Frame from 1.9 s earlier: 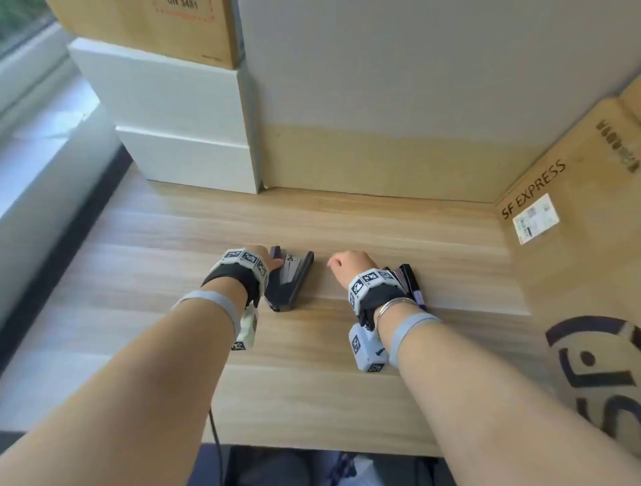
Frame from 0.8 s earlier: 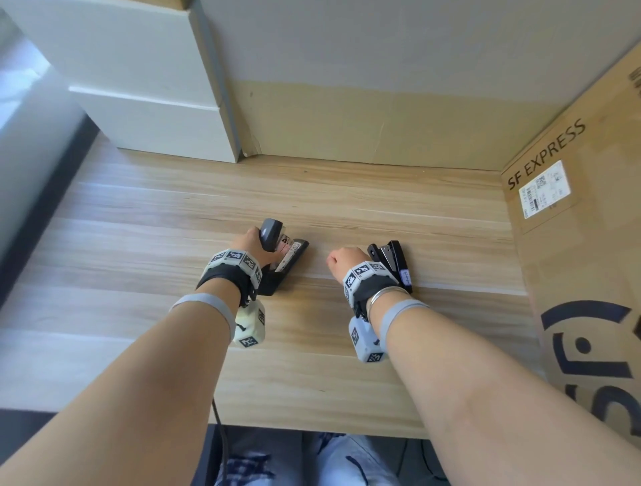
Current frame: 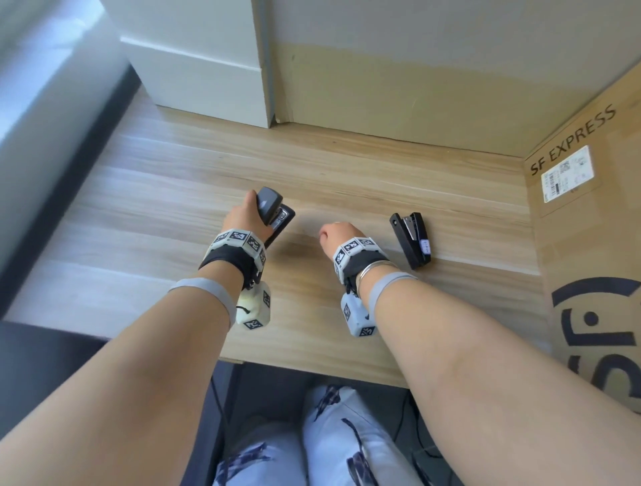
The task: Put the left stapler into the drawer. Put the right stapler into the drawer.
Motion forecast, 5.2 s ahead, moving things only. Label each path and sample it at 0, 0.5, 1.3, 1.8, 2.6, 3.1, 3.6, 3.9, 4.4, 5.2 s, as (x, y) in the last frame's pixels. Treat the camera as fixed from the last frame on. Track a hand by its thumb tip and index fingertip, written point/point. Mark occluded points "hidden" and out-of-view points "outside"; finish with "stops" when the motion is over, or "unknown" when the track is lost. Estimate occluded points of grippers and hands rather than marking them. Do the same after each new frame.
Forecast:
large gray stapler: (270, 217) (127, 299) (96, 397) (128, 384) (134, 382) (134, 388) stops
small black stapler: (412, 240) (412, 240) (412, 240) (412, 240) (412, 240) (412, 240) (412, 240) (412, 240) (402, 235) (398, 234)
left hand: (269, 223)/(257, 209) (125, 311)/(105, 299) (99, 402)/(74, 405) (128, 391)/(113, 388) (140, 393)/(119, 382) (83, 367)/(81, 363) (202, 271)/(195, 263) (275, 243)/(268, 242) (290, 226)/(282, 231) (270, 228)/(267, 232)
right hand: (327, 233)/(322, 239) (233, 279)/(229, 270) (189, 300)/(185, 273) (188, 303)/(186, 273) (189, 304)/(185, 273) (193, 308)/(186, 278) (300, 261)/(298, 247) (395, 247)/(394, 232) (415, 237)/(428, 219) (408, 242)/(418, 227)

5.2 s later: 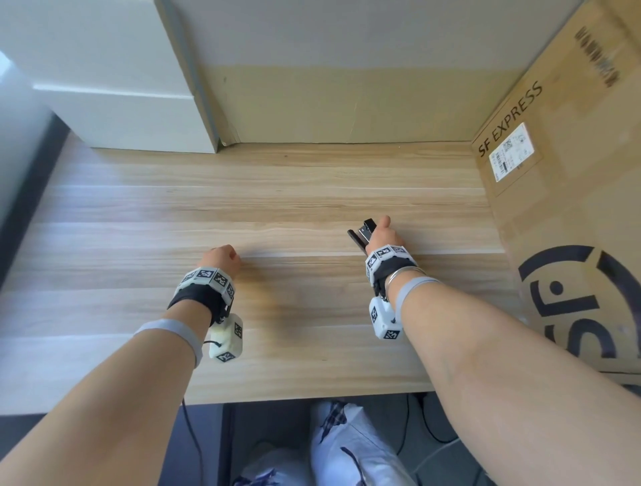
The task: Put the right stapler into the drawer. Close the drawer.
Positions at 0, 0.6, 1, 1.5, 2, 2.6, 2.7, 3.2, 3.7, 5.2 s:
small black stapler: (364, 238) (347, 248) (260, 280) (91, 413) (142, 466) (176, 447) (176, 447) (175, 457) (175, 457) hidden
gray drawer with wooden front: (195, 451) (195, 451) (195, 451) (195, 451) (195, 451) (195, 451) (195, 451) (195, 451) (195, 451) (183, 400)
left hand: (233, 257)/(231, 261) (206, 277)/(209, 282) (143, 317)/(152, 319) (28, 458)/(45, 448) outside outside/(106, 483) outside/(109, 481) outside outside (126, 445)/(123, 456)
right hand: (375, 245)/(382, 228) (351, 269)/(360, 250) (267, 301)/(275, 277) (93, 437)/(112, 402) (128, 473)/(156, 445) (166, 452)/(190, 438) (167, 455)/(190, 443) (166, 439)/(184, 429) (106, 396)/(115, 389) (183, 352)/(173, 323)

